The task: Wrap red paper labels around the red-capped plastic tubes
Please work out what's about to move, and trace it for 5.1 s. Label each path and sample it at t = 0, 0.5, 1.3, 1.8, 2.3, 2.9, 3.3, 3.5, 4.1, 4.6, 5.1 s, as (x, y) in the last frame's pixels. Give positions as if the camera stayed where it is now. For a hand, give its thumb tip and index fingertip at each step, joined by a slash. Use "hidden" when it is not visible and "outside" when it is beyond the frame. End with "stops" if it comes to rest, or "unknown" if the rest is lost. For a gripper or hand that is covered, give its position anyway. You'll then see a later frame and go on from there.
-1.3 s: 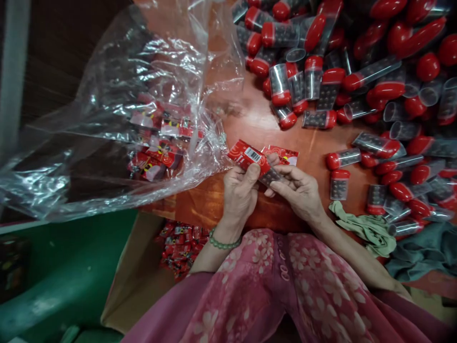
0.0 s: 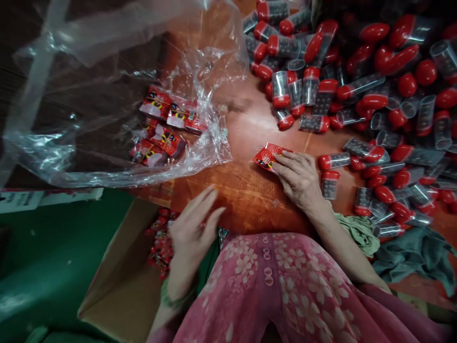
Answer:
red-capped clear tube: (329, 185) (329, 185) (347, 175) (311, 187) (300, 195) (298, 193) (292, 183) (285, 182) (282, 187) (263, 189) (142, 243)
red printed label sleeve: (271, 157) (274, 151) (281, 153) (286, 178) (284, 189) (275, 187) (267, 173) (263, 168) (256, 168) (255, 183) (143, 242)
left hand: (219, 209)/(215, 193) (265, 164)/(273, 162) (278, 160)/(277, 162) (289, 185)/(286, 183) (289, 196)/(284, 194) (289, 198)/(281, 187) (278, 188)/(280, 189) (275, 180)/(276, 186) (274, 180)/(279, 175) (271, 197)/(281, 189) (150, 249)/(149, 250)
right hand: (276, 172)/(269, 168) (284, 166)/(270, 160) (335, 182)/(339, 173) (312, 191)/(304, 181) (304, 200)/(294, 199) (293, 201)/(285, 192) (286, 188)/(281, 178) (285, 190)/(280, 176) (278, 191)/(282, 183) (259, 211)/(278, 191) (282, 179)/(282, 162)

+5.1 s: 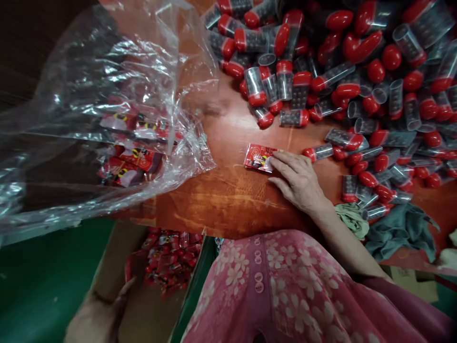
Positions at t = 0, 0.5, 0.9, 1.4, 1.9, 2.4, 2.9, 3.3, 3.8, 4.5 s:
red-capped clear tube: (318, 152) (318, 152) (317, 153) (319, 160) (303, 180) (321, 178) (293, 192) (296, 185) (278, 176) (273, 174)
red printed label sleeve: (260, 158) (266, 155) (263, 155) (265, 158) (276, 179) (279, 181) (275, 190) (269, 183) (260, 162) (249, 153)
left hand: (140, 275)/(138, 277) (260, 174)/(268, 156) (268, 167)/(271, 166) (272, 165)/(266, 168) (278, 180)/(273, 183) (283, 187)/(274, 185) (281, 192)/(277, 192) (275, 201)/(274, 182) (270, 173)/(273, 171) (271, 173)/(269, 168)
right hand: (269, 180)/(266, 163) (274, 169)/(262, 170) (318, 162)/(304, 150) (312, 167)/(306, 157) (303, 185)/(290, 174) (316, 189)/(304, 176) (296, 196)/(286, 194) (288, 191)/(282, 186) (273, 178)/(274, 173) (270, 187)/(269, 181)

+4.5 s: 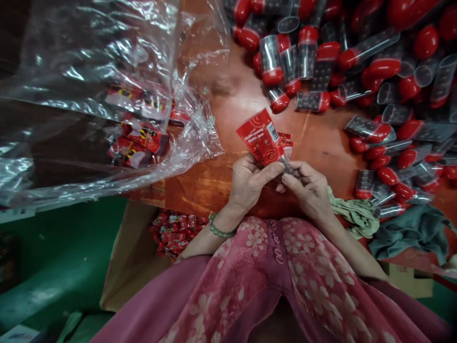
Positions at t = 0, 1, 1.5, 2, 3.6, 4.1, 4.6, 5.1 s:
red-capped clear tube: (284, 164) (274, 154) (226, 200) (185, 238) hidden hidden hidden hidden
red printed label sleeve: (261, 138) (257, 130) (240, 170) (183, 238) hidden hidden hidden hidden
left hand: (284, 162)/(280, 156) (274, 144)/(279, 141) (257, 199)/(267, 187) (184, 258)/(204, 228) (188, 209)/(176, 217) (202, 190)/(193, 196) (173, 217)/(171, 219) (167, 229)/(177, 236)
right hand: (280, 177)/(279, 170) (278, 168)/(278, 157) unknown

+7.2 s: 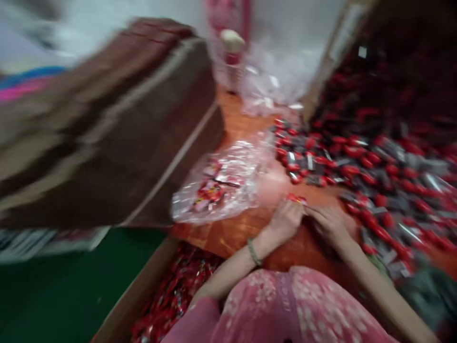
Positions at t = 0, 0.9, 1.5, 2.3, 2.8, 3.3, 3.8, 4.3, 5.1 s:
red-capped clear tube: hidden (360, 195) (367, 197) (345, 189) (339, 201) (328, 217) (316, 213) (309, 216) (303, 221)
red printed label sleeve: (296, 200) (302, 201) (307, 207) (298, 200) (304, 216) (303, 225) (298, 225) (293, 231) (294, 239)
left hand: (302, 217)/(307, 212) (310, 206)/(310, 209) (316, 209)/(311, 206) (302, 198)/(303, 198) (313, 220)/(307, 217) (311, 229)/(307, 227) (305, 225)/(304, 228) (308, 228)/(300, 234) (302, 225)/(304, 236)
right hand: (307, 209)/(304, 203) (352, 198)/(347, 196) (366, 201)/(374, 184) (346, 194)/(352, 178) (338, 210)/(346, 193) (326, 227)/(323, 211) (313, 222)/(310, 207) (308, 225)/(304, 210) (296, 233)/(293, 215)

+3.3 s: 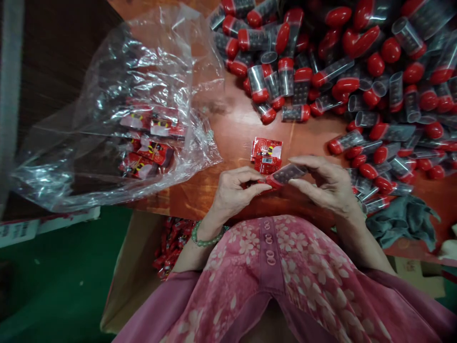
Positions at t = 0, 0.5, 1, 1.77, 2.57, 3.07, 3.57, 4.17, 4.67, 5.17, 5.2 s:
red-capped clear tube: (284, 175) (272, 172) (264, 177) (259, 185) hidden hidden hidden hidden hidden hidden hidden
red printed label sleeve: (267, 181) (260, 181) (253, 189) (255, 198) hidden hidden hidden hidden hidden hidden hidden
red printed label sleeve: (267, 150) (267, 150) (267, 150) (267, 150) (267, 150) (267, 150) (265, 151) (238, 156) (246, 161) (258, 173) (259, 173)
red printed label sleeve: (268, 164) (268, 164) (268, 164) (268, 164) (268, 164) (266, 167) (268, 168) (275, 176) stops
left hand: (272, 187)/(268, 185) (266, 183)/(268, 184) (268, 186)/(263, 192) (260, 183)/(268, 193) (154, 240)/(155, 258) (260, 179)/(253, 163) (267, 165)/(262, 169) (232, 155)/(236, 157) (243, 162)/(245, 166) (257, 171)/(254, 171) (258, 172)/(255, 172)
right hand: (291, 183)/(287, 162) (275, 178)/(272, 157) (269, 182)/(264, 162) (257, 192)/(252, 171) (271, 176)/(279, 164) (274, 167)/(275, 163) (272, 166)/(269, 167) (276, 170)/(273, 161) (331, 111)/(319, 101) (338, 126)/(344, 114) (336, 133)/(342, 119)

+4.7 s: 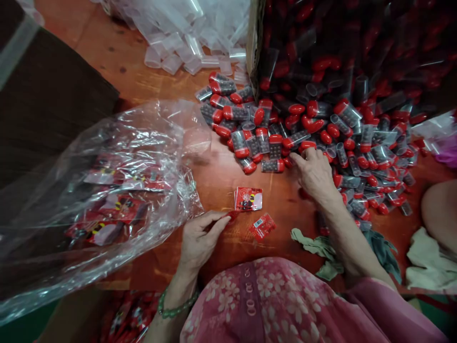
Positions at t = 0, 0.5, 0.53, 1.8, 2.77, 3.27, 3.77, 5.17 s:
red-capped clear tube: hidden (304, 187) (302, 192) (261, 232) (253, 239) (244, 257) hidden hidden
red printed label sleeve: (231, 215) (244, 230) (244, 231) (241, 243) (244, 254) (241, 264) hidden hidden
red printed label sleeve: (262, 226) (262, 226) (262, 226) (262, 226) (262, 226) (262, 226) (261, 229) (273, 263)
left hand: (229, 218)/(231, 221) (244, 228)/(241, 228) (245, 229)/(241, 228) (255, 244)/(258, 239) (254, 248)/(253, 253) (251, 247)/(255, 251) unknown
right hand: (301, 165)/(291, 157) (310, 188)/(312, 178) (309, 195)/(312, 183) (263, 235)/(257, 224) (254, 246)/(250, 223) (245, 259)/(236, 236) (270, 232)/(268, 219) (272, 256)/(275, 259)

